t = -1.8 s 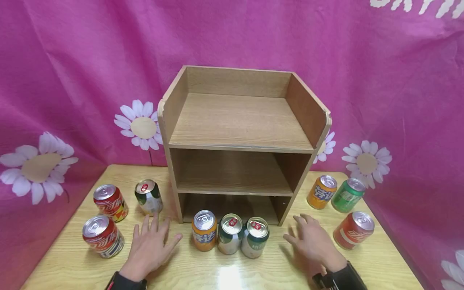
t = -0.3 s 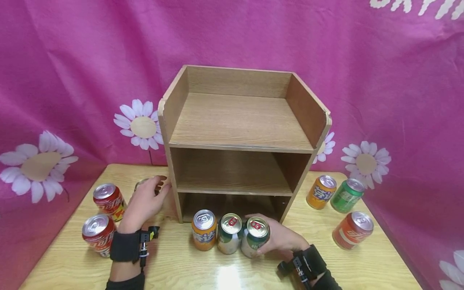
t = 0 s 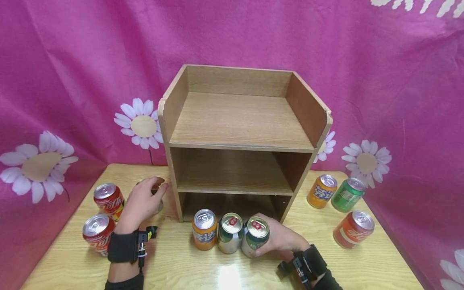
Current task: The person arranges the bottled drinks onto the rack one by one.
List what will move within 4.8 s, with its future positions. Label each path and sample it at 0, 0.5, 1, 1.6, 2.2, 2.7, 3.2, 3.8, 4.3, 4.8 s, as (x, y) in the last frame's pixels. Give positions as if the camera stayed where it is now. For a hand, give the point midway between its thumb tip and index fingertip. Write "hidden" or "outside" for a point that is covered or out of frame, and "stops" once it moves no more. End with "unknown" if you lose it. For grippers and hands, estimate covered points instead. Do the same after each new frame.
green and white kvass can: (255, 237) (257, 241) (257, 240) (265, 222) (270, 189) (267, 146) (261, 128) (250, 117) (236, 110) (224, 109)
right hand: (254, 234) (255, 238) (256, 235) (261, 217) (265, 181) (261, 138) (257, 119) (246, 108) (234, 116) (224, 117)

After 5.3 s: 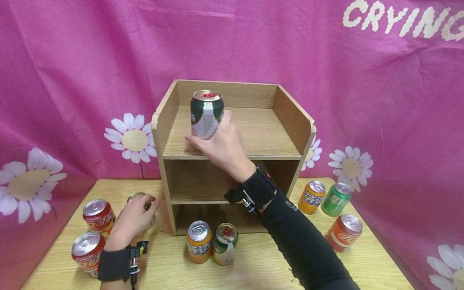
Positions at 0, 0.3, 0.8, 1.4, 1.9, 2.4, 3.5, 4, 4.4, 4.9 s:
green and white kvass can: (207, 120) (199, 119) (193, 118) (192, 119) (191, 118) (190, 118) (187, 118) (186, 118) stops
right hand: (206, 127) (200, 126) (194, 125) (195, 125) (193, 126) (191, 129) (187, 131) stops

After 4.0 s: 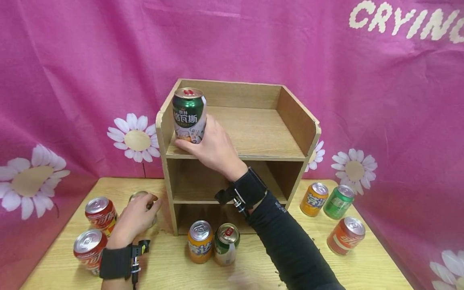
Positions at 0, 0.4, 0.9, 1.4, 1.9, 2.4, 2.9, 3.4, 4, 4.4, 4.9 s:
left hand: (166, 198) (167, 199) (167, 199) (167, 199) (167, 200) (168, 201) (177, 218) (206, 228) (209, 231) stops
right hand: (190, 131) (191, 131) (189, 132) (213, 137) (244, 172) (263, 210) (267, 220) (272, 218) stops

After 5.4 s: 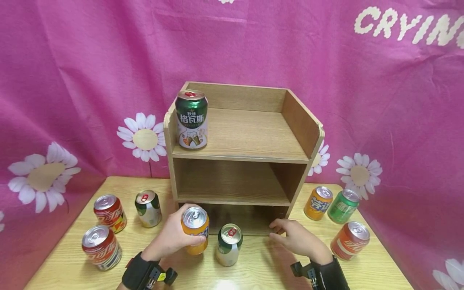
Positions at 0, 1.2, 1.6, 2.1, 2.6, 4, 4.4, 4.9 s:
orange Fanta can: (195, 230) (240, 159) (243, 141) (245, 128) (244, 126) (243, 123) stops
left hand: (208, 220) (253, 144) (254, 125) (254, 114) (250, 118) (246, 122) stops

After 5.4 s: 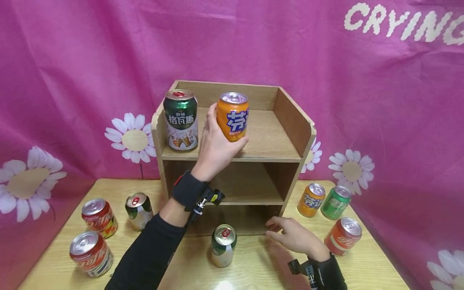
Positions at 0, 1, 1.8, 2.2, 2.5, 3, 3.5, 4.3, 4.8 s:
left hand: (235, 122) (234, 122) (234, 121) (234, 120) (232, 121) (230, 120) (231, 120) (230, 120) (221, 144)

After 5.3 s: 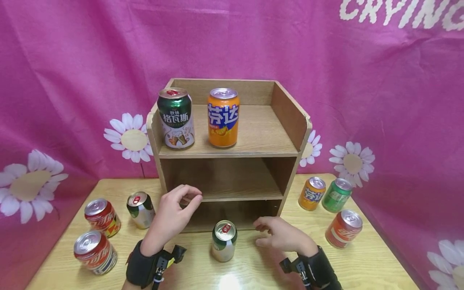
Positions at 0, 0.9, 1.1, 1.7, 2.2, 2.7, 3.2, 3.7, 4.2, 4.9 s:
green and white kvass can: (224, 241) (224, 240) (224, 240) (225, 240) (239, 226) (257, 207) (275, 171) (280, 141) (274, 129) (268, 124)
left hand: (207, 194) (208, 213) (213, 216) stops
right hand: (256, 232) (224, 237) (223, 238) (223, 239) (235, 220) (251, 200) (269, 163) (276, 133) (273, 117) (269, 116)

